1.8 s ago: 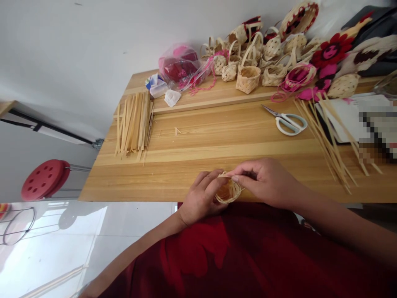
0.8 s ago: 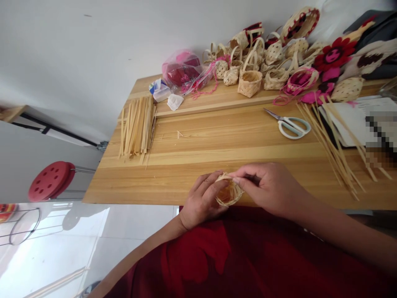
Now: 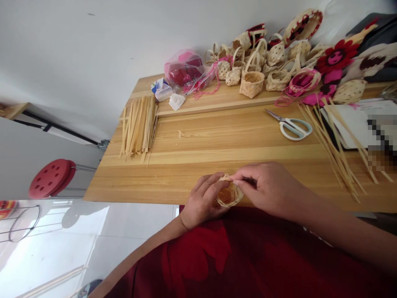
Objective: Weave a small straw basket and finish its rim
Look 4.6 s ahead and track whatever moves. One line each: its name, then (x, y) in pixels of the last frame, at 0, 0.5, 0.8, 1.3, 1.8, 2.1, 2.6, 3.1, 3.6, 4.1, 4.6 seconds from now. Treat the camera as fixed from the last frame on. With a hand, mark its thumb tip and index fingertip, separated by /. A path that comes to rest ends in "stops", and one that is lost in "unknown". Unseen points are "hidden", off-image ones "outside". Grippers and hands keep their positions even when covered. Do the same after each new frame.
small woven straw basket: (230, 193) (228, 188) (229, 188) (228, 185) (228, 185) (228, 185) (227, 184) (226, 185) (229, 187) stops
left hand: (232, 200)/(229, 185) (230, 195)/(229, 178) (229, 199)/(227, 177) (232, 197)/(225, 174) (231, 197)/(224, 173) (230, 197)/(224, 173) stops
right hand: (237, 179)/(232, 188) (235, 176)/(228, 182) (234, 173)/(233, 181) (234, 170)/(231, 176) (231, 170)/(227, 174) (229, 170)/(229, 174) (228, 171)/(224, 172) (230, 171)/(221, 174) (236, 172)/(231, 178) (234, 173)/(227, 179) (229, 172)/(232, 175)

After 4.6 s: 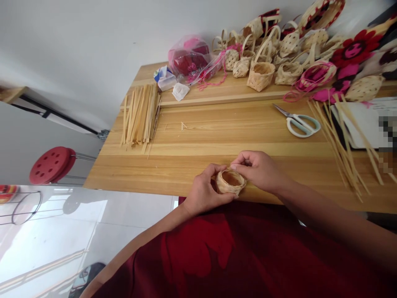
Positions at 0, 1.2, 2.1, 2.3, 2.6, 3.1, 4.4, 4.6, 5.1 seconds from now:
small woven straw basket: (231, 181) (229, 181) (230, 182) (231, 182) (231, 181) (230, 180) (226, 170) (228, 173) (230, 176)
left hand: (235, 195)/(226, 170) (234, 194)/(227, 170) (232, 192)/(229, 168) (232, 192)/(230, 168) (230, 193)/(230, 169) (232, 193)/(226, 167) (236, 189)/(222, 154) (237, 191)/(229, 159) (226, 165)/(228, 166)

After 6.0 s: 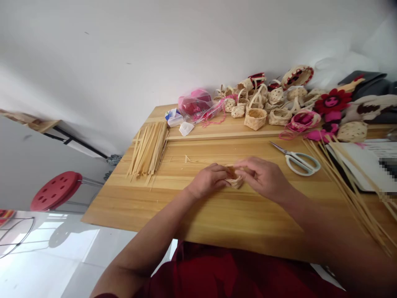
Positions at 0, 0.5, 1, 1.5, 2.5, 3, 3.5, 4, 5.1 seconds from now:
small woven straw basket: (233, 177) (235, 172) (233, 170) (232, 173) (232, 172) (232, 170) (232, 170) (233, 172) (226, 169)
left hand: (232, 185)/(233, 180) (238, 182)/(233, 178) (233, 182)/(234, 176) (237, 184)/(230, 182) (238, 184)/(230, 181) (231, 181)/(228, 176) (236, 186)/(233, 167) (229, 177)/(230, 175) (225, 169)/(225, 170)
right hand: (237, 171)/(233, 168) (238, 178)/(240, 185) (241, 177)/(233, 176) (238, 182)/(232, 182) (236, 180)/(235, 183) (237, 183)/(230, 176) (237, 179)/(231, 177) (240, 180)/(235, 180) (298, 166)/(296, 162)

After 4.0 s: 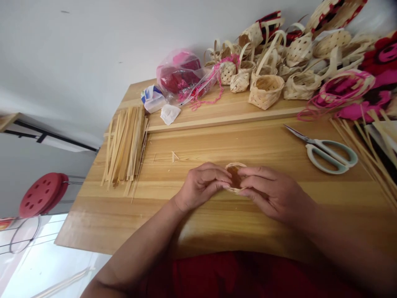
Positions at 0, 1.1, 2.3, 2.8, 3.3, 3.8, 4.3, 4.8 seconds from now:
small woven straw basket: (236, 177) (227, 173) (214, 155) (218, 150) (216, 149) (218, 145) (215, 143) (214, 143)
white-handled scissors: (321, 151) (318, 150) (234, 241) (234, 235) (235, 230) (229, 231) (226, 225) (234, 219)
left hand: (230, 186)/(233, 184) (225, 174)/(225, 173) (205, 159)/(207, 159) (212, 164)/(211, 165) (208, 164)/(209, 164) (210, 170)/(211, 168) (212, 173)/(214, 167) (208, 173)/(210, 171)
right hand: (246, 188)/(239, 189) (325, 159)/(321, 153) (239, 244)/(225, 244) (252, 239)/(222, 233) (252, 240)/(227, 233) (248, 224)/(221, 234) (255, 220)/(218, 218) (260, 222)/(230, 216)

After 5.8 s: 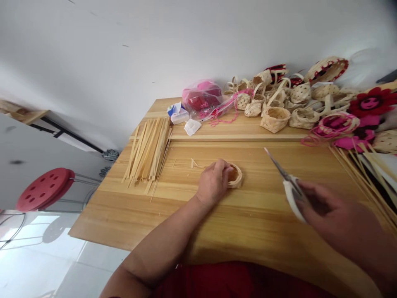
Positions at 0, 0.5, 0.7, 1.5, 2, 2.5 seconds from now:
small woven straw basket: (233, 175) (229, 175) (229, 175) (237, 178) (249, 191) (247, 192)
white-handled scissors: (290, 186) (311, 174) (309, 174) (314, 176) stops
left hand: (230, 168)/(229, 172) (210, 150)/(211, 162) (208, 149)/(209, 162) (250, 202)/(230, 150) (255, 212)/(248, 162) (250, 205)/(256, 179)
right hand: (289, 200)/(290, 187) (312, 179)/(313, 179) (312, 177)/(312, 173) (247, 180)/(243, 173) (253, 181)/(253, 182) (255, 180)/(256, 185)

